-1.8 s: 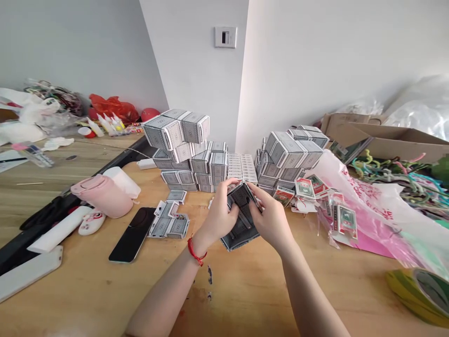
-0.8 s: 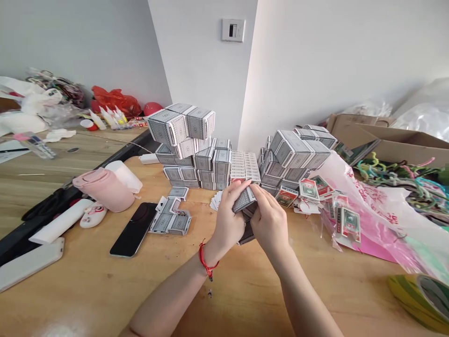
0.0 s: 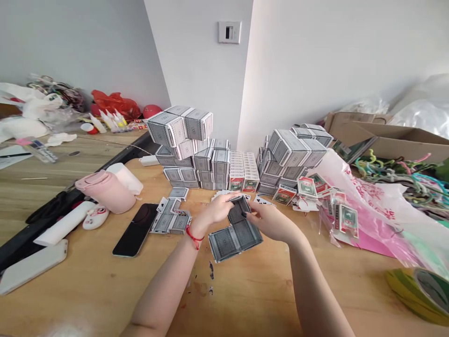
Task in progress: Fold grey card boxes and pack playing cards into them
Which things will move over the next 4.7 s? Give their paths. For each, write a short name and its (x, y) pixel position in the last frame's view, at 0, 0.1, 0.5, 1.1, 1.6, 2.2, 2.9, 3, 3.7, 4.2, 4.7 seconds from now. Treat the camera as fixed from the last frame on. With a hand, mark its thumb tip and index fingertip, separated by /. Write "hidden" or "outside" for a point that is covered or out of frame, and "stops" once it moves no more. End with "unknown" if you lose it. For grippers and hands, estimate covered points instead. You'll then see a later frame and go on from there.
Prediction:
grey L-shaped open box of folded playing cards: (236, 234) (228, 234) (228, 222) (231, 235) (235, 232) (239, 229) (230, 235) (231, 236) (236, 232) stops
right hand: (249, 213)/(240, 209) (250, 213)/(245, 219) (255, 203)/(248, 197) (251, 224)/(246, 221) (218, 228)/(213, 225) (220, 230)/(217, 230) (240, 223)/(238, 227) (242, 224)/(236, 223) (224, 254)/(228, 247) (224, 251)/(230, 247) (230, 242)/(226, 241)

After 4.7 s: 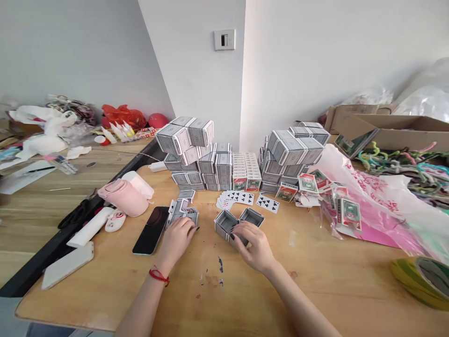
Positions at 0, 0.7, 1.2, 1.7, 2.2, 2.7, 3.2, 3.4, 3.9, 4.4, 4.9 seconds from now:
grey L-shaped open box of folded playing cards: (237, 226) (235, 231) (235, 231) (238, 223) (224, 218) (232, 205) (228, 206) stops
grey flat lid of folded playing cards: (182, 216) (228, 211) (241, 206) (255, 201) (245, 211) (248, 202) stops
left hand: (195, 228)/(194, 231) (227, 215)/(227, 221) (218, 215)/(220, 204) (231, 232)/(230, 207) (215, 205)/(218, 198) (229, 180)/(234, 183) (221, 184)/(225, 184) (219, 186)/(224, 183) (219, 186)/(225, 183) (221, 186)/(230, 184) (220, 186)/(229, 184)
right hand: (236, 237)/(232, 237) (229, 233)/(222, 199) (242, 213)/(236, 192) (254, 209)/(253, 186) (241, 212)/(244, 207) (247, 198)/(245, 183) (247, 196)/(245, 181) (242, 199)/(244, 182) (244, 201)/(246, 182) (241, 203)/(244, 183) (238, 204)/(252, 185)

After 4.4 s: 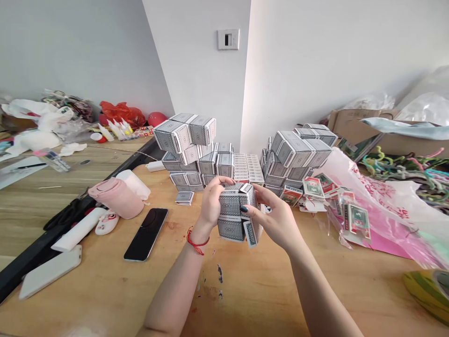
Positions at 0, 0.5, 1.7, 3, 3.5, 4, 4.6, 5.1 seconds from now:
grey L-shaped open box of folded playing cards: (232, 215) (234, 214) (240, 217) (219, 197) (220, 197) stops
grey flat lid of folded playing cards: (249, 211) (250, 208) (254, 211) (239, 188) (238, 187) (253, 188) (257, 189) (256, 191)
left hand: (223, 188)/(233, 186) (222, 189)/(232, 186) (225, 190)/(235, 187) (195, 178)/(201, 176) (195, 179)/(200, 177) (199, 181)/(204, 177) stops
right hand: (245, 208)/(249, 186) (242, 209)/(257, 187) (247, 208)/(259, 189) (257, 197)/(256, 207) (246, 196)/(243, 197) (247, 202)/(245, 188) (245, 206)/(245, 198) (244, 207)/(244, 199)

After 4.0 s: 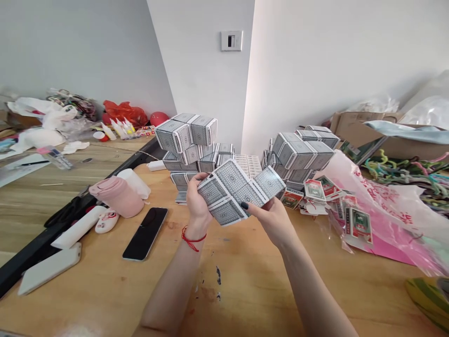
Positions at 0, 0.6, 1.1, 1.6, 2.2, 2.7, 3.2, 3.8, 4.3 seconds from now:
grey L-shaped open box of folded playing cards: (223, 197) (224, 198) (223, 198) (225, 199) (227, 201) (234, 221) stops
grey flat lid of folded playing cards: (253, 189) (257, 190) (256, 192) (257, 194) (258, 202) (265, 223) (268, 227) (268, 229) (263, 228)
left hand: (199, 181)/(205, 177) (201, 181)/(206, 178) (200, 181)/(205, 177) (201, 182)/(208, 179) (202, 180)/(211, 177) (220, 189)/(231, 187) (221, 189)/(233, 188) (223, 188)/(235, 191) (222, 189)/(236, 193)
right hand: (247, 204)/(246, 189) (245, 207)/(245, 199) (244, 208)/(244, 200) (244, 207)/(244, 195) (301, 201)/(263, 181) (264, 215)/(269, 211) (270, 211)/(266, 198) (274, 212)/(269, 207) (267, 212)/(268, 208)

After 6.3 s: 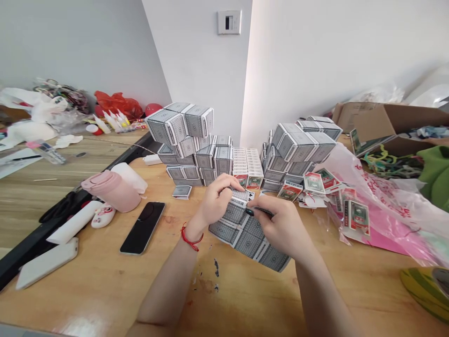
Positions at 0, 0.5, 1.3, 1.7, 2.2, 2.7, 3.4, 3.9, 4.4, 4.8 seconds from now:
grey L-shaped open box of folded playing cards: (233, 226) (236, 227) (239, 225) (237, 227) (236, 230) (234, 207) (211, 189) (214, 192) stops
grey flat lid of folded playing cards: (261, 240) (262, 246) (262, 253) (262, 253) (260, 246) (256, 205) (228, 172) (235, 174) (239, 176) (239, 175)
left hand: (230, 190)/(243, 195) (230, 188)/(243, 196) (227, 189)/(239, 196) (232, 189)/(244, 197) (235, 189)/(245, 198) (220, 180)/(227, 180) (181, 175)/(189, 175) (186, 175)/(191, 166) stops
right hand: (257, 211)/(245, 211) (258, 212)/(244, 213) (253, 219)/(245, 224) (253, 214)/(249, 213) (249, 209)/(255, 206) (268, 193)/(274, 188) (235, 207)/(238, 188) (237, 205)/(236, 192) (239, 207)/(237, 203) (239, 207)/(237, 207)

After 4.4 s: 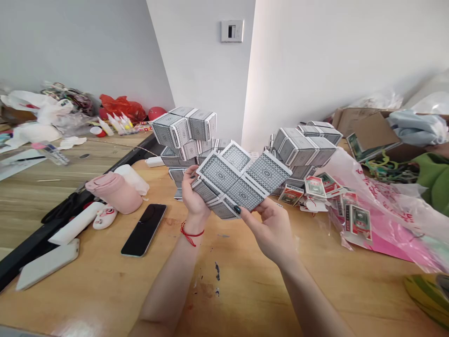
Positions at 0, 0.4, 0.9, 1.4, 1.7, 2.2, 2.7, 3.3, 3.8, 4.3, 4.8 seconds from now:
grey L-shaped open box of folded playing cards: (218, 195) (219, 195) (219, 195) (219, 194) (223, 195) (247, 200) (240, 215) stops
grey flat lid of folded playing cards: (241, 179) (242, 178) (242, 179) (243, 181) (245, 183) (264, 180) (243, 199) (243, 201) (244, 203) (240, 202) (240, 202)
left hand: (191, 177)/(196, 169) (192, 176)/(197, 169) (192, 175)/(198, 171) (192, 176)/(198, 172) (195, 176)/(201, 173) (222, 197)/(226, 183) (225, 221)/(226, 209) (224, 218)/(227, 220) stops
right hand: (241, 210)/(239, 205) (242, 210)/(239, 210) (240, 208)/(239, 209) (238, 209)/(234, 210) (241, 208)/(240, 210) (266, 204)/(270, 207) (257, 220)/(257, 223) (255, 219)/(255, 220) (255, 219)/(256, 225) stops

